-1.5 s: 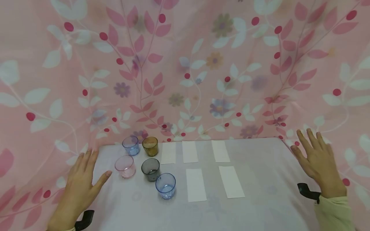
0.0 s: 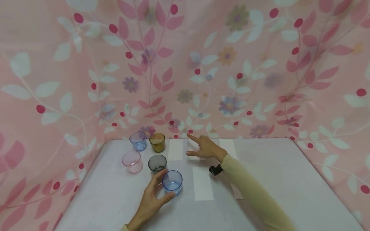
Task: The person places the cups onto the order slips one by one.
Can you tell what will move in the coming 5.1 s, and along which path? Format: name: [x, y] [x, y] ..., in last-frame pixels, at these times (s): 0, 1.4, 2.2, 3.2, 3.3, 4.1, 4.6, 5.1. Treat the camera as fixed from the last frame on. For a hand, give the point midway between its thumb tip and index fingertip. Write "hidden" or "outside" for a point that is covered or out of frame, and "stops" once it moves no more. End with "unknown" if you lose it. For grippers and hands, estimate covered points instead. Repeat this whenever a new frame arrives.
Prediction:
clear blue cup: [173, 183] [173, 183] [172, 182] [154, 142] [155, 140] [168, 137] [172, 137] [176, 142]
left hand: [169, 182] [170, 182] [170, 181] [149, 141] [150, 139] [166, 133] [171, 134] [176, 139]

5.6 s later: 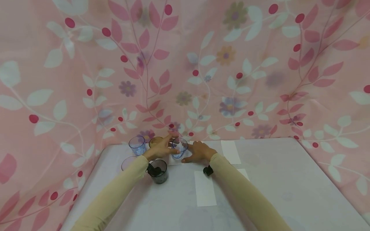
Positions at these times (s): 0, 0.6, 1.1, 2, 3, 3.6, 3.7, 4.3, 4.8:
left hand: [178, 144] [176, 142] [174, 142] [173, 141] [163, 157] [159, 166] [159, 168] stops
right hand: [181, 154] [182, 154] [182, 154] [181, 154] [181, 154] [181, 154] [181, 155] [181, 154] [196, 148]

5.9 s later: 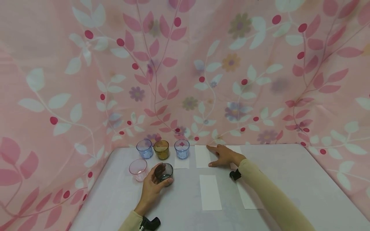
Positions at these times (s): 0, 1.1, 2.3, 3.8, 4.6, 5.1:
smoky gray cup: [164, 173] [180, 157] [198, 142] [204, 151] stops
left hand: [165, 172] [178, 155] [199, 140] [206, 148] [203, 145] [203, 141]

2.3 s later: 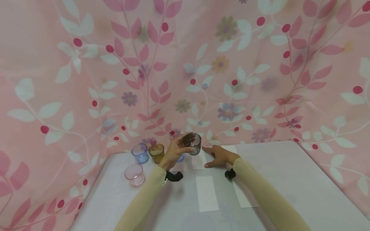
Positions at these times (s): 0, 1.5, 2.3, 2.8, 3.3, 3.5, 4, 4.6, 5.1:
smoky gray cup: [193, 144] [199, 152] stops
left hand: [193, 142] [200, 149] [197, 146] [198, 142] [193, 139] [187, 141] [144, 151] [134, 171] [135, 172]

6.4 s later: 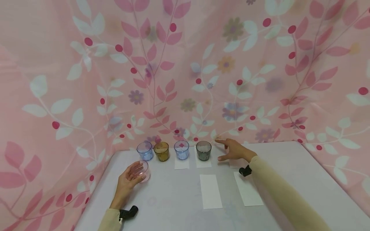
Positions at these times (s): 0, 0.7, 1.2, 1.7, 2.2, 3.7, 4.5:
clear pink cup: [140, 171] [140, 172] [141, 172] [140, 172] [144, 168] [191, 146] [224, 149]
left hand: [140, 170] [140, 170] [140, 170] [139, 170] [142, 166] [192, 146] [225, 148]
right hand: [216, 152] [239, 156] stops

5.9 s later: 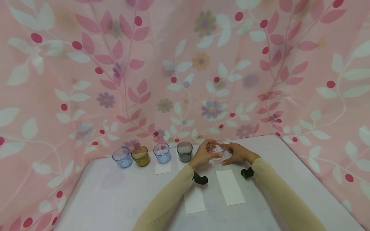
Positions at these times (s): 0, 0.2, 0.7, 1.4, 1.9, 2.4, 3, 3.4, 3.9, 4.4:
left hand: [218, 148] [219, 147] [219, 147] [212, 144] [197, 149] [153, 148] [117, 151] [115, 155] [117, 156] [120, 155]

